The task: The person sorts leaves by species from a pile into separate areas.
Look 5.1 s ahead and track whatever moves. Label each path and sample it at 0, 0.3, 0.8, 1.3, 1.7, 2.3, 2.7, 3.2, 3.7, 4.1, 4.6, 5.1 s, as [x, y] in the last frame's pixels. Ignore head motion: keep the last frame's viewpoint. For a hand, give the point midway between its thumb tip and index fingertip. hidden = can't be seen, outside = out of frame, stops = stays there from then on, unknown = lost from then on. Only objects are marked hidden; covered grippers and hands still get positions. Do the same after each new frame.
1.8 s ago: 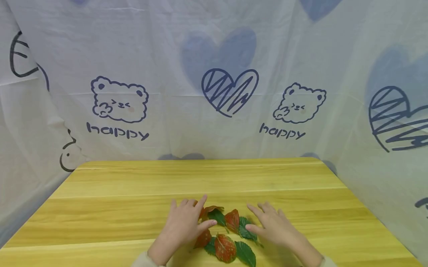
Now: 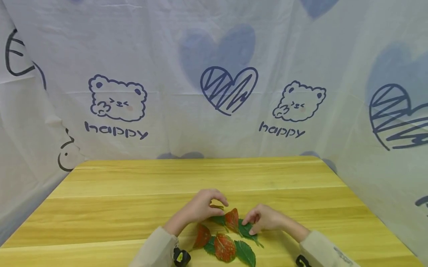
red speckled leaf: [231, 220] [231, 220] [231, 220] [233, 221] [235, 227] [233, 224] [231, 211] [219, 202] [199, 192] [180, 189] [166, 195] [161, 201]
left hand: [225, 206] [231, 206] [233, 208] [233, 210] [232, 214] [232, 213] [230, 204] [213, 195] [197, 185] [181, 182] [169, 185] [163, 190]

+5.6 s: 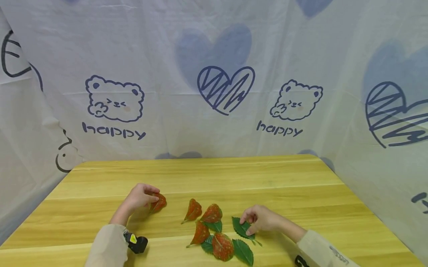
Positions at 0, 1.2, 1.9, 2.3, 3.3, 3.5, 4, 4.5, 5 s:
left hand: [162, 192] [159, 183] [175, 183] [184, 190] [203, 215] [205, 220] [201, 227] [199, 229] [197, 229]

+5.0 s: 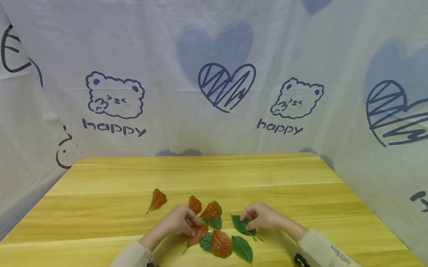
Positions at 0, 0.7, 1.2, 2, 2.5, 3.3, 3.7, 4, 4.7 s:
green leaf: [243, 225] [245, 224] [244, 222] [247, 207] [251, 196] [255, 195] stops
right hand: [240, 221] [241, 219] [241, 217] [244, 204] [249, 192] [253, 191] [254, 192] [253, 192] [247, 205]

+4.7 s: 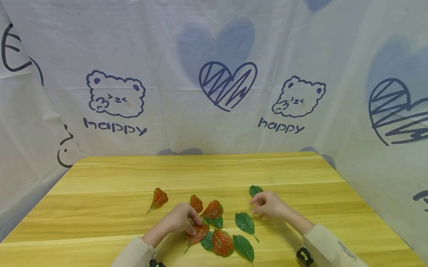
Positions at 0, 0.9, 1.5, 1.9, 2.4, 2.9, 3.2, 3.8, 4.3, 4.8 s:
red speckled leaf: [196, 204] [196, 204] [196, 204] [196, 204] [196, 204] [196, 204] [195, 205] [195, 206] [193, 206] [180, 198]
left hand: [198, 226] [198, 226] [199, 226] [199, 223] [196, 216] [193, 205] [194, 200] [195, 201] [191, 201] [179, 194]
right hand: [248, 204] [243, 222] stops

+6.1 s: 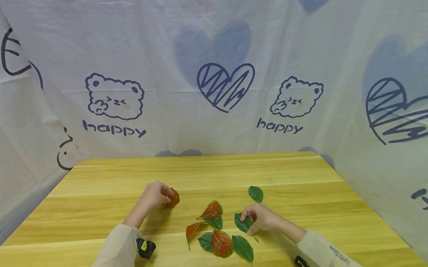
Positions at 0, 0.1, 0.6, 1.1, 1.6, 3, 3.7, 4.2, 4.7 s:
green leaf: [243, 222] [243, 223] [243, 222] [243, 222] [243, 222] [243, 222] [245, 219] [258, 203] [270, 190]
left hand: [172, 195] [171, 195] [176, 192] [188, 201] [196, 212] [201, 225] [200, 228] stops
right hand: [242, 223] [242, 223] [242, 223] [242, 223] [242, 223] [241, 223] [244, 217] [256, 202] [267, 191]

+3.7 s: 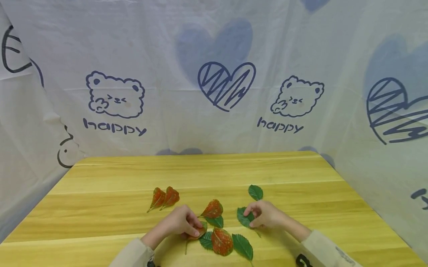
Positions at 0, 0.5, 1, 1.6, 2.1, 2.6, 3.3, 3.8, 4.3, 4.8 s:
green leaf: [245, 217] [258, 202] [270, 189] stops
right hand: [244, 216] [256, 201] [268, 190] [268, 190] [269, 191] [268, 190] [254, 205] [246, 216] [242, 227] [240, 233]

